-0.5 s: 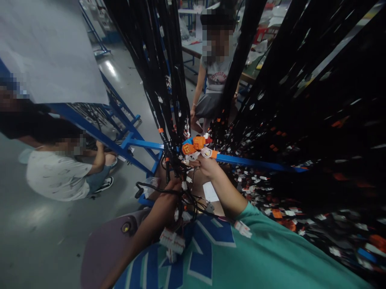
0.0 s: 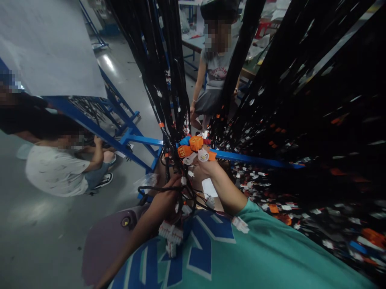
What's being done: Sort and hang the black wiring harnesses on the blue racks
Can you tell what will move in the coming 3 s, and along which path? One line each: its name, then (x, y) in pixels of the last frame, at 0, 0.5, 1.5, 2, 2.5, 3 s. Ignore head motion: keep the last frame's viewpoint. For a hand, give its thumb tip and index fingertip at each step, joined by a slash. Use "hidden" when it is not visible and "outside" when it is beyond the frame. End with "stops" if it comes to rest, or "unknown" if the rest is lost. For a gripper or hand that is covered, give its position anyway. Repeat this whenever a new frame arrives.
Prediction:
black wiring harness bunch with orange, blue and white connectors: (186, 173) (187, 178) (182, 186) (180, 185) (176, 182) (183, 171)
right hand: (187, 153)/(193, 151) (184, 161)/(188, 157) (176, 173)/(181, 174) (176, 176)/(176, 174) (175, 177)/(179, 173) (213, 148)/(215, 152)

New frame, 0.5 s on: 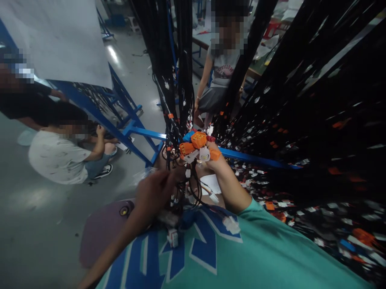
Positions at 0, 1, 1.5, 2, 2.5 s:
black wiring harness bunch with orange, blue and white connectors: (189, 167) (185, 173) (183, 172) (180, 170) (185, 163)
left hand: (175, 172)/(177, 176) (185, 177)/(193, 164) (178, 176)/(183, 167) (176, 183)/(182, 172) (181, 183)/(180, 174)
right hand: (188, 151)/(192, 147) (180, 161)/(184, 162) (180, 164)/(180, 162) (178, 165)/(182, 162) (216, 142)/(218, 146)

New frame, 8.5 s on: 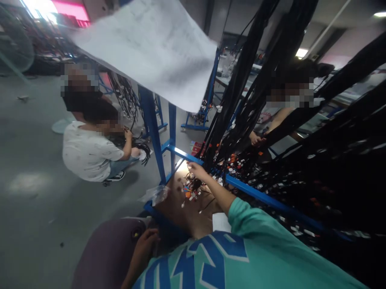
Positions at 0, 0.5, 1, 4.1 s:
white paper sheet with writing: (156, 52) (156, 52) (179, 59) (196, 66)
left hand: (158, 234)/(158, 233) (154, 235)/(154, 235) (154, 233)/(153, 235) (166, 192)/(171, 193)

